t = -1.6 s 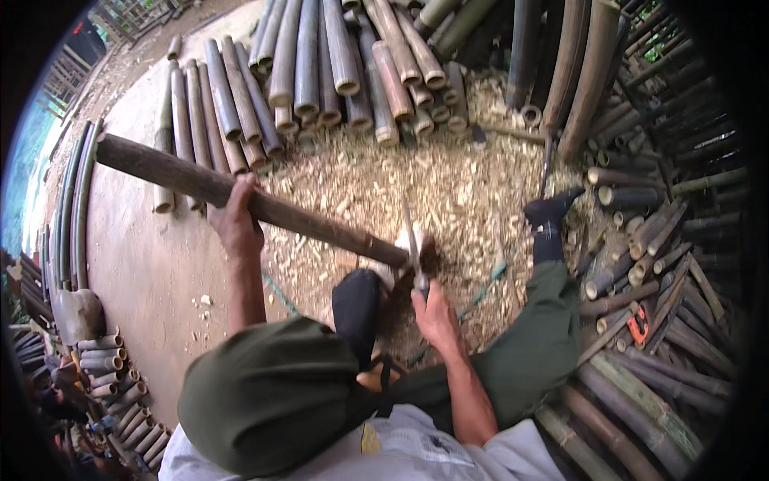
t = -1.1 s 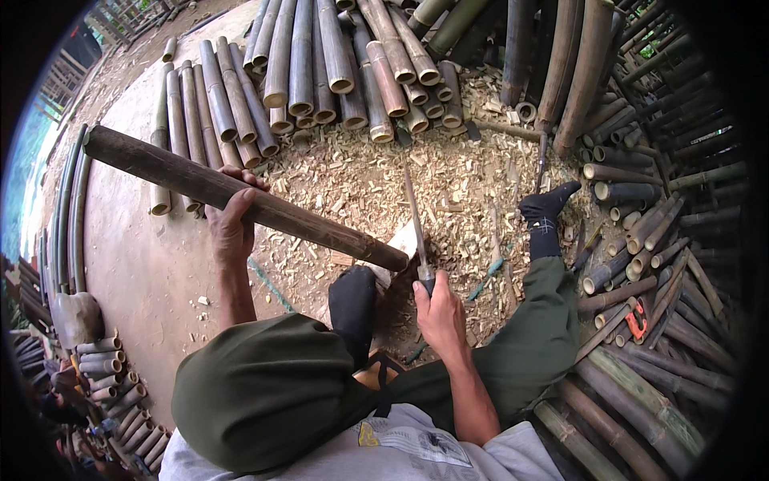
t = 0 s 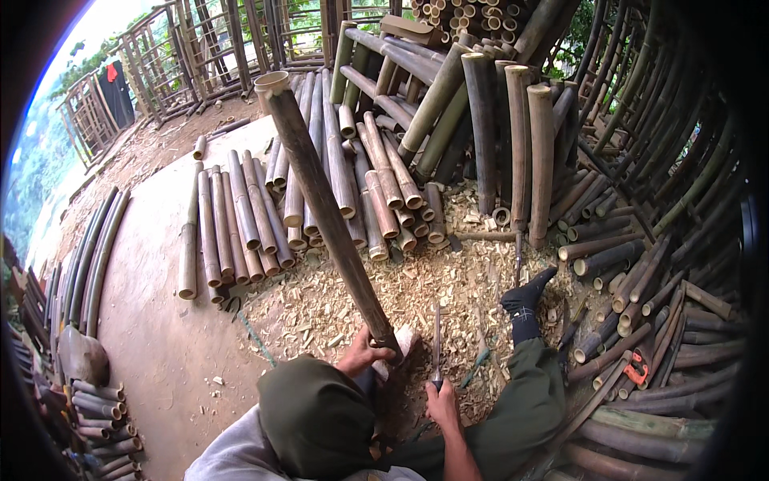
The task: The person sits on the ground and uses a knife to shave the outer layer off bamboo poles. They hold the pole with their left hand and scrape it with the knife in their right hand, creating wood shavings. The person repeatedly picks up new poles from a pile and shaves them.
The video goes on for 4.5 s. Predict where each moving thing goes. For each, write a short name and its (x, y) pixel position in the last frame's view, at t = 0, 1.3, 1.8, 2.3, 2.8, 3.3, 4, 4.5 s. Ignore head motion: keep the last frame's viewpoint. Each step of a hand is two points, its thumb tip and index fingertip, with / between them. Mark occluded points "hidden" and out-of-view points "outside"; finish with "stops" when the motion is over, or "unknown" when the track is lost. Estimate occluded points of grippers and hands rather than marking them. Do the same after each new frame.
long-bladed knife: (436, 349) (427, 352) (439, 348) (438, 356) (438, 354) (447, 347) (402, 353) (400, 347)
dark brown bamboo pole: (330, 222) (357, 167) stops
brown bamboo pole with middle node: (257, 201) (257, 201) (257, 201) (251, 202) (246, 198) (289, 286) (275, 303) (270, 300)
left hand: (389, 350)/(382, 324) (376, 365)/(364, 343) (293, 302)/(281, 292) (276, 241)/(256, 234) (257, 239)/(267, 237) (252, 261)/(258, 265) (276, 280)/(267, 280) (279, 280)/(269, 278)
right hand: (426, 385)/(432, 386) (412, 384)/(421, 384) (422, 386)/(428, 384) (423, 392)/(428, 392) (423, 390)/(428, 390) (434, 382)/(442, 375) (407, 381)/(418, 379) (406, 376)/(419, 374)

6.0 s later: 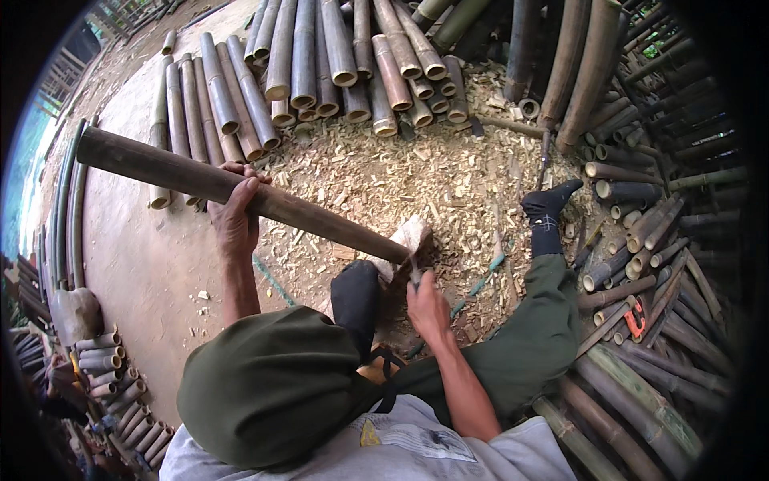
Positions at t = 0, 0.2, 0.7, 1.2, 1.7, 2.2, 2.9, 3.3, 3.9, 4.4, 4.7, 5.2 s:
long-bladed knife: (415, 267) (410, 233) (418, 227) (416, 222) (413, 263) (411, 254) (425, 222) (418, 229) (425, 253) (435, 250) (427, 247) (425, 249)
brown bamboo pole with middle node: (246, 195) (246, 205) (243, 207) (244, 209) (247, 197) (245, 198) (242, 210) (239, 217) (283, 225) (288, 191) (238, 115) (266, 194)
left hand: (249, 181)/(237, 168) (234, 176)/(225, 175) (236, 186)/(226, 179) (232, 182)/(218, 182) (245, 175)/(230, 171) (243, 182)/(234, 170) (239, 194)/(225, 179) (241, 212)/(231, 185) (247, 224)/(245, 234) (281, 202)/(282, 181) (241, 135)/(243, 113) (246, 172)/(240, 169)
right hand: (411, 283)/(424, 280) (412, 280)/(426, 277) (412, 284)/(426, 279) (407, 282)/(420, 278) (410, 279)/(425, 276) (413, 284)/(426, 284) (412, 283)/(424, 279) (412, 288)/(427, 282) (421, 293)/(430, 292) stops

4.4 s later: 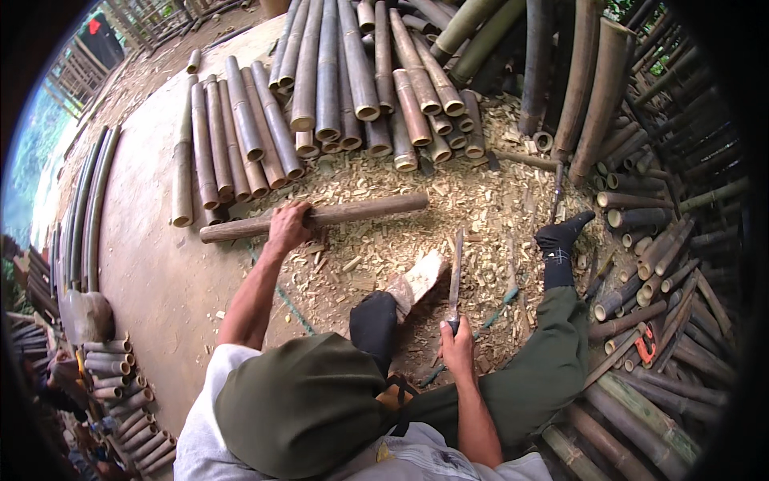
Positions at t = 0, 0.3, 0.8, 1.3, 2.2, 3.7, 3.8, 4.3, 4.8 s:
long-bladed knife: (455, 283) (448, 279) (446, 281) (437, 260) (435, 280) (427, 255) (449, 257) (445, 290) (437, 297)
brown bamboo pole with middle node: (315, 216) (273, 140) (296, 219) (279, 232) (284, 227) (282, 219) stops
left hand: (308, 227)/(309, 206) (275, 160)/(278, 138) (278, 196)/(271, 193) (276, 208)/(265, 205) (277, 202)/(264, 203) (277, 188)/(274, 190) (279, 187)/(276, 189) (283, 198)/(274, 187) (280, 187)/(260, 191)
right hand: (443, 322)/(449, 326) (440, 320)/(445, 321) (439, 326)/(450, 323) (433, 313)/(446, 311) (436, 317)/(448, 317) (430, 313)/(441, 310) (431, 313)/(443, 309) stops

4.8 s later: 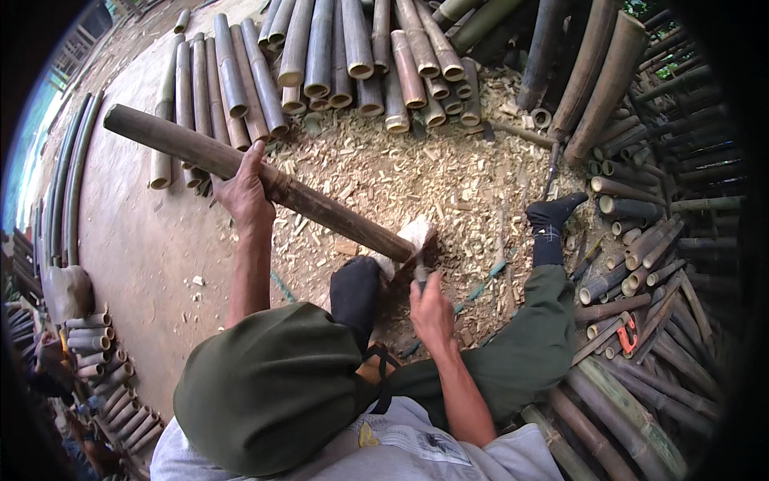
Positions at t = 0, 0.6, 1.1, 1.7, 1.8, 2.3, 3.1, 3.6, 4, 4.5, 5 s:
long-bladed knife: (421, 265) (417, 238) (418, 215) (437, 216) (421, 261) (421, 249) (448, 226) (424, 257) (441, 233) (454, 239) (443, 251)
brown bamboo pole with middle node: (262, 178) (255, 183) (251, 182) (255, 186) (261, 178) (261, 172) (252, 178) (252, 179) (248, 185) (343, 97) (378, 92)
left hand: (257, 145)/(236, 150) (249, 155)/(237, 154) (249, 169)/(238, 155) (250, 155)/(234, 160) (257, 151)/(242, 155) (261, 144)/(245, 142) (254, 154)/(235, 154) (263, 165)/(246, 149) (259, 192)/(243, 160) (386, 226)/(372, 158) (398, 111)/(371, 93)
right hand: (418, 287)/(431, 282) (421, 286)/(434, 286) (420, 280)/(434, 275) (421, 280)/(434, 277) (420, 284)/(432, 283) (421, 282)/(433, 283) (420, 277)/(432, 275) (422, 283)/(435, 282) (419, 282)/(431, 280) (434, 281)/(434, 287) (426, 287)/(425, 294)

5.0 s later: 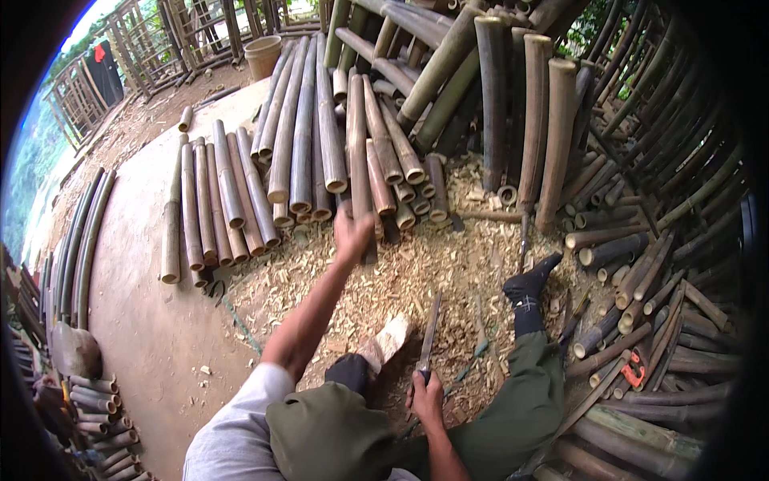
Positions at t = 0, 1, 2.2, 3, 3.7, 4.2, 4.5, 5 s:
long-bladed knife: (429, 339) (432, 341) (436, 343) (426, 339) (412, 338) (409, 338) (404, 336) (394, 324)
brown bamboo pole with middle node: (361, 198) (356, 140) stops
brown bamboo pole with dark end: (205, 201) (205, 201) (224, 223) (260, 278) (256, 292) stops
left hand: (374, 218)/(351, 203) (289, 310)/(270, 297) (215, 257)/(244, 237) (251, 260)/(245, 261) (244, 264)/(241, 266) stops
right hand: (416, 374)/(416, 380) (424, 373)/(431, 373) (422, 380)/(427, 380) (418, 377)/(430, 370) (409, 377)/(420, 372) (407, 380)/(420, 370) (406, 375)/(417, 371) (399, 368)/(411, 367)

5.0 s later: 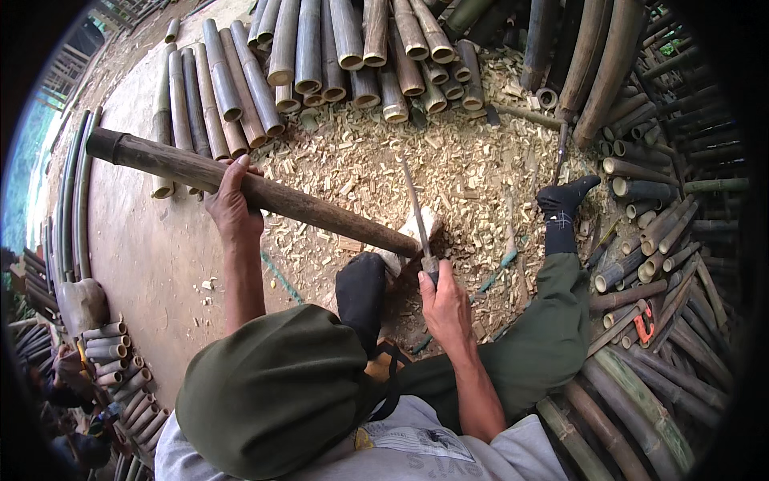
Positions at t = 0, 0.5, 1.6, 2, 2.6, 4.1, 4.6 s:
long-bladed knife: (419, 222) (436, 209) (420, 230) (420, 231) (425, 207) (439, 204) (445, 209)
brown bamboo pole with dark end: (255, 191) (250, 189) (250, 172) (247, 173) (242, 175) (233, 183) (239, 188)
left hand: (243, 159)/(230, 159) (248, 167)/(237, 155) (255, 153)/(239, 145) (260, 156)/(243, 142) (256, 168)/(240, 143) (245, 168)/(227, 147) (236, 158)/(219, 157)

